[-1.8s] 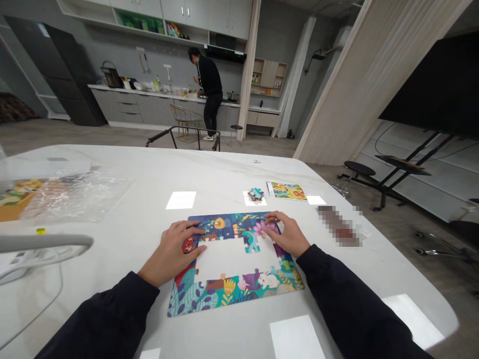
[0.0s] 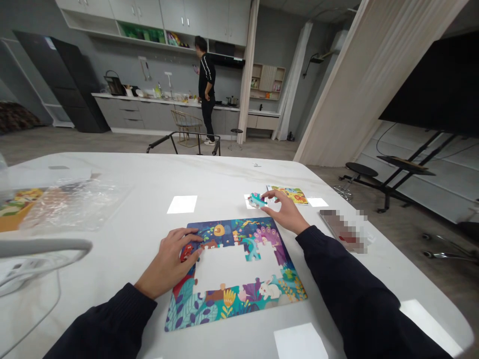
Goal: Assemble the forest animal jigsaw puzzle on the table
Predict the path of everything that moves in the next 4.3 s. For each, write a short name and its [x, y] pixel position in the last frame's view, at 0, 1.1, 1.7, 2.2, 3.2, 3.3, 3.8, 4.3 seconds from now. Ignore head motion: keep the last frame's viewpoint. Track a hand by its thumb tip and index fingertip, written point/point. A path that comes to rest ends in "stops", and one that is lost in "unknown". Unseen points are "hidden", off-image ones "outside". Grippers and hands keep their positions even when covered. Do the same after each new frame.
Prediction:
teal jigsaw piece with light markings: [257, 200] [265, 250] [264, 251] [263, 250] [259, 263] [258, 263] [258, 265] [263, 260]
right hand: [263, 207]/[263, 198] [271, 260]/[265, 247] [273, 257]/[269, 246] [271, 257]/[268, 245] [263, 276]/[266, 260] [261, 277]/[265, 260] [259, 281]/[261, 258] [269, 270]/[264, 253]

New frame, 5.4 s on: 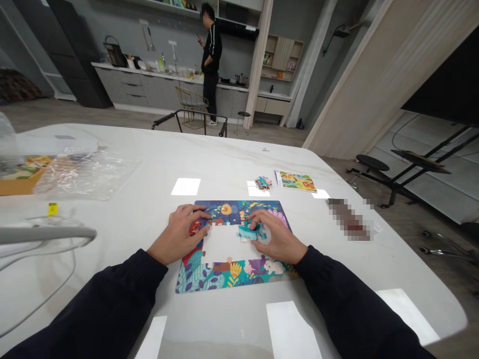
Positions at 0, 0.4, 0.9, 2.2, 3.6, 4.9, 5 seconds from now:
teal jigsaw piece with light markings: [248, 232] [245, 235] [255, 229] [270, 230] [267, 230] [278, 220] [276, 221]
right hand: [256, 240]/[253, 232] [253, 242]/[253, 233] [264, 236]/[263, 226] [282, 238]/[279, 228] [275, 237]/[271, 227] [285, 227]/[282, 217] [285, 228]/[280, 218]

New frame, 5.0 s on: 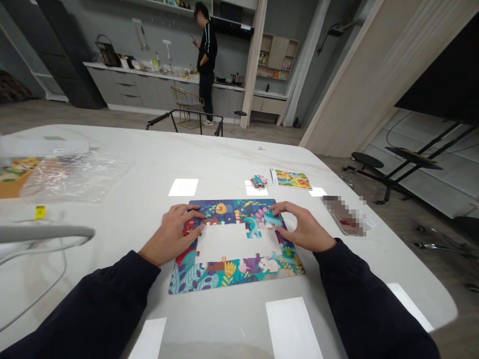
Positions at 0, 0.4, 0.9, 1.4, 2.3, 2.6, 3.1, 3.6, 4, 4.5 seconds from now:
teal jigsaw piece with light markings: [271, 219] [269, 222] [245, 227] [235, 224] [222, 212] [222, 212] [224, 215] [233, 231] [231, 235] [232, 236]
left hand: [202, 225]/[205, 218] [202, 225]/[205, 219] [232, 230]/[227, 214] [233, 229]/[225, 210] [224, 222]/[214, 206] [225, 223]/[214, 207] [226, 223]/[214, 208] [227, 239]/[228, 223] [224, 242]/[227, 228] [224, 242]/[227, 230]
right hand: [279, 226]/[275, 216] [276, 228]/[272, 220] [252, 236]/[252, 220] [247, 239]/[248, 215] [283, 202]/[285, 202] [281, 204]/[283, 204] [278, 208]/[275, 206] [275, 209]/[273, 209] stops

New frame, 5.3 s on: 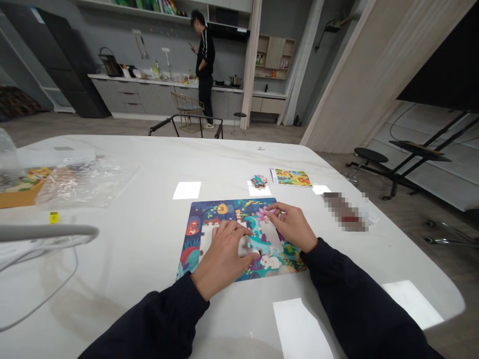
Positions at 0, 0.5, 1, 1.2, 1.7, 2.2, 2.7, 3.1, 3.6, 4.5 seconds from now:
teal jigsaw piece with light markings: [259, 245] [259, 246] [258, 247] [258, 248] [267, 244] [274, 244] [272, 245] [273, 245] [276, 248] [274, 245]
left hand: [256, 253]/[254, 238] [257, 255]/[255, 239] [254, 254]/[255, 238] [252, 253]/[254, 238] [263, 252]/[260, 236] [271, 250]/[268, 236] [270, 252]/[268, 236] [268, 250]/[267, 236] [272, 250]/[274, 248] [192, 214]/[191, 204]
right hand: [267, 212]/[265, 212] [267, 212]/[265, 211] [267, 212]/[265, 212] [280, 207]/[273, 209] [283, 208]/[281, 205] stops

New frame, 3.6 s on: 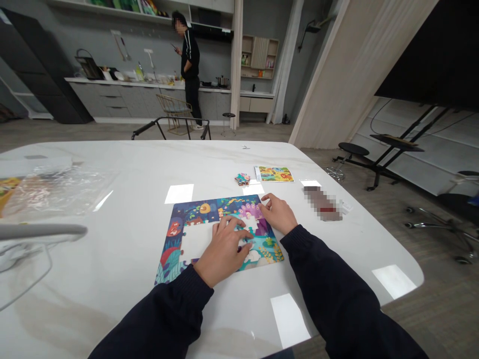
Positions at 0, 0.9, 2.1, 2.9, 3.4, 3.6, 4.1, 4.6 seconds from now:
pink and white jigsaw piece: [242, 177] [242, 177] [247, 175] [249, 218] stops
left hand: [251, 244]/[254, 242] [173, 215]/[173, 205] [170, 213]/[175, 210] stops
right hand: [261, 205]/[262, 202] [263, 207]/[264, 202] [241, 180]/[243, 169] [252, 228]/[248, 215] [252, 228]/[245, 222] stops

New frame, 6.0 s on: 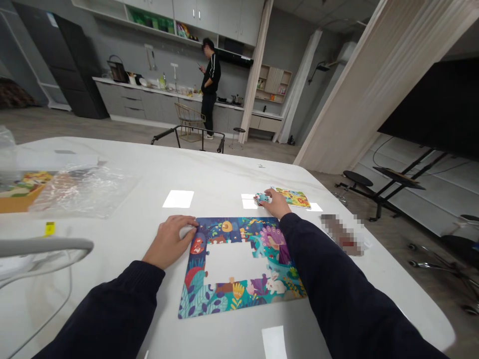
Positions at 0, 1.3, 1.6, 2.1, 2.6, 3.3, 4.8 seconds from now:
turquoise jigsaw piece: [263, 197] [279, 267] [279, 267] [279, 266] [277, 266] [265, 262] [262, 262]
right hand: [262, 202]/[263, 194] [268, 281]/[263, 267] [268, 279]/[262, 267] [270, 278]/[261, 263] [271, 277]/[263, 266] [274, 267]/[263, 269] [267, 212]/[265, 200]

